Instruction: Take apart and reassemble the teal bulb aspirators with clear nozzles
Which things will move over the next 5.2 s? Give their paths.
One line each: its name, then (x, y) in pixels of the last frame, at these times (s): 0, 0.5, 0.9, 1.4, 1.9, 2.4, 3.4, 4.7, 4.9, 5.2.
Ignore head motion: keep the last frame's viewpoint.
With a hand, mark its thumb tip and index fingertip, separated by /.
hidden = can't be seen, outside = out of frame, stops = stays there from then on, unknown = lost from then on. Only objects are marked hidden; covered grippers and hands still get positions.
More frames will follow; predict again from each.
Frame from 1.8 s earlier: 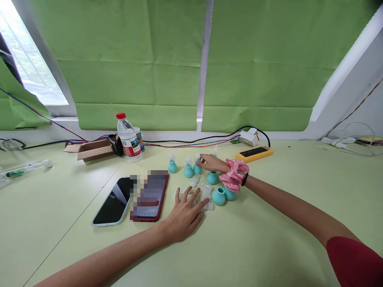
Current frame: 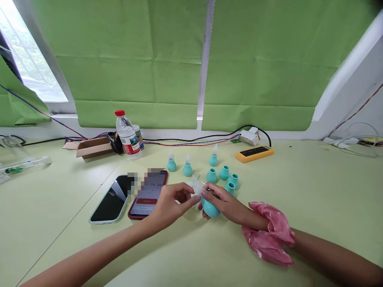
teal aspirator bulb: (210, 207) (208, 211) (208, 211) (209, 213) (210, 212) (210, 213) (209, 204) (215, 196) (209, 204) (207, 223)
clear aspirator nozzle: (199, 191) (198, 193) (198, 191) (198, 193) (199, 194) (198, 194) (200, 189) (201, 180) (193, 198) (195, 218)
left hand: (198, 198)/(196, 195) (192, 198)/(198, 196) (189, 198)/(195, 195) (189, 199)/(193, 197) (196, 197)/(195, 191) (197, 195)/(197, 193) (197, 194)/(200, 197) (188, 188)/(189, 191) (191, 183)/(192, 196) (206, 210)/(187, 227)
right hand: (204, 192)/(202, 199) (201, 190)/(201, 199) (201, 190)/(202, 199) (201, 193)/(205, 201) (202, 191)/(204, 200) (202, 193)/(206, 201) (202, 196)/(209, 199) (204, 188)/(203, 195) (198, 209)/(198, 211) (197, 232)/(197, 232)

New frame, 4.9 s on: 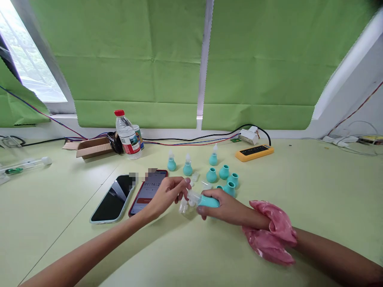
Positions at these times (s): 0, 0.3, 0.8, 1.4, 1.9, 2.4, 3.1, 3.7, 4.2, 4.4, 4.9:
teal aspirator bulb: (209, 203) (207, 221) (211, 205) (201, 160) (206, 169) stops
teal aspirator bulb: (188, 169) (188, 169) (188, 169) (188, 169) (188, 169) (187, 168) (219, 225) (219, 235) (218, 231) (219, 228) (218, 231)
clear aspirator nozzle: (193, 197) (195, 217) (192, 194) hidden hidden hidden hidden hidden hidden hidden hidden
clear aspirator nozzle: (188, 159) (188, 159) (188, 159) (188, 159) (188, 159) (187, 156) (210, 206) (203, 216) (202, 209) (203, 207) (204, 213)
left hand: (191, 182)/(193, 195) (206, 208)/(188, 226) (196, 197)/(189, 196) (200, 214)/(196, 186) (203, 220)/(204, 193) (202, 221)/(204, 194) (191, 193)/(197, 190) (195, 190)/(201, 200) (191, 198)/(199, 185) (196, 203)/(204, 191) (203, 212)/(209, 206)
right hand: (198, 207)/(199, 210) (198, 230)/(197, 231) (202, 211)/(202, 212) (200, 159)/(200, 157) unknown

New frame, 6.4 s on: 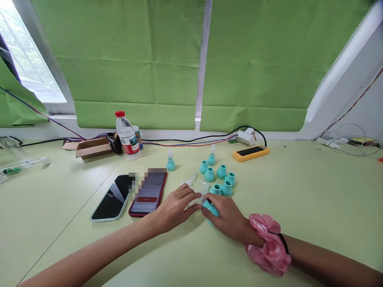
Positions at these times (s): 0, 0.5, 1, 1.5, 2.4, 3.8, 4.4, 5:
teal aspirator bulb: (211, 210) (210, 213) (211, 213) (210, 223) (214, 243) (233, 156) (229, 168) (233, 167)
teal aspirator bulb: (171, 165) (171, 165) (171, 165) (171, 165) (171, 165) (171, 165) (172, 164) (218, 192)
clear aspirator nozzle: (202, 200) (201, 201) (201, 200) (197, 216) (199, 233) (211, 207) stops
clear aspirator nozzle: (170, 155) (170, 155) (170, 155) (170, 155) (170, 155) (170, 155) (169, 155) (205, 172)
left hand: (200, 204)/(201, 201) (195, 212)/(197, 210) (195, 208)/(196, 207) (191, 184)/(191, 190) (205, 225)/(193, 237) (204, 224)/(209, 200) (179, 161)/(175, 146) (204, 167)/(206, 165)
right hand: (204, 208)/(203, 206) (204, 210)/(206, 211) (204, 210)/(204, 212) (206, 226)/(205, 225) (200, 248)/(199, 251) (234, 154)/(231, 150) (230, 163)/(228, 164) (218, 175)/(213, 169)

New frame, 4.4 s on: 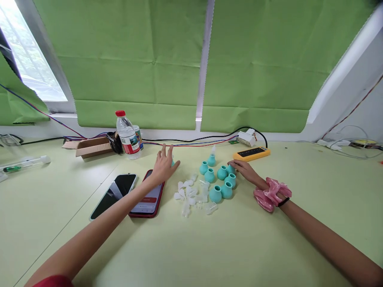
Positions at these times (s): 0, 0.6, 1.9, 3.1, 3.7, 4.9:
teal aspirator bulb: (172, 164) (220, 194) (219, 208) (229, 196) (221, 210) (222, 181)
clear aspirator nozzle: (170, 155) (207, 174) (203, 202) (212, 188) (210, 204) hidden
left hand: (179, 162)/(175, 147) (205, 168)/(207, 166) (203, 204)/(207, 200) (197, 177)/(198, 180) (210, 196)/(204, 204) (199, 189)/(197, 183)
right hand: (231, 164)/(229, 166) (219, 177)/(214, 170) (210, 212)/(208, 205) (216, 198)/(217, 189) (208, 215)/(207, 207) (218, 178)/(214, 176)

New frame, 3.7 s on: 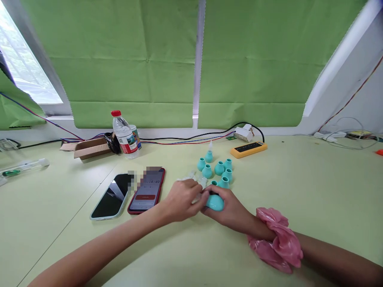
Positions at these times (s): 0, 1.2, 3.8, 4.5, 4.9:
teal aspirator bulb: (215, 203) (216, 176) (186, 168) stops
teal aspirator bulb: (209, 156) (209, 156) hidden hidden (209, 198)
clear aspirator nozzle: (210, 147) (210, 147) hidden hidden (196, 188)
left hand: (205, 190)/(200, 199) (196, 185)/(193, 179) (203, 215)/(201, 183) (197, 194)/(199, 175) (184, 160)/(184, 175)
right hand: (203, 208)/(202, 201) (212, 173)/(209, 171) unknown

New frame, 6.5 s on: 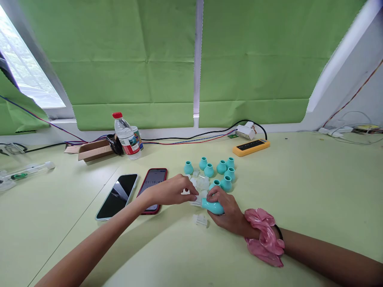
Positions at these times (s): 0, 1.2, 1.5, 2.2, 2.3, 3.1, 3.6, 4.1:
teal aspirator bulb: (214, 206) (211, 214) (211, 215) (212, 210) (212, 208) (214, 207) (216, 209) (220, 214)
clear aspirator nozzle: (197, 202) (195, 215) (195, 217) (196, 209) (196, 206) (197, 202) (203, 201) (200, 188)
left hand: (197, 198)/(201, 200) (191, 207)/(195, 213) (189, 209)/(193, 216) (194, 205)/(202, 205) (196, 203)/(200, 207) (191, 178)/(192, 181) (211, 195)/(198, 206) (204, 182)/(197, 200)
right hand: (210, 206)/(209, 205) (211, 211)/(206, 212) (210, 213)/(207, 215) (210, 209)/(209, 208) (210, 208)/(209, 207) (208, 209)/(210, 205) (207, 210)/(204, 203) (211, 220)/(211, 213)

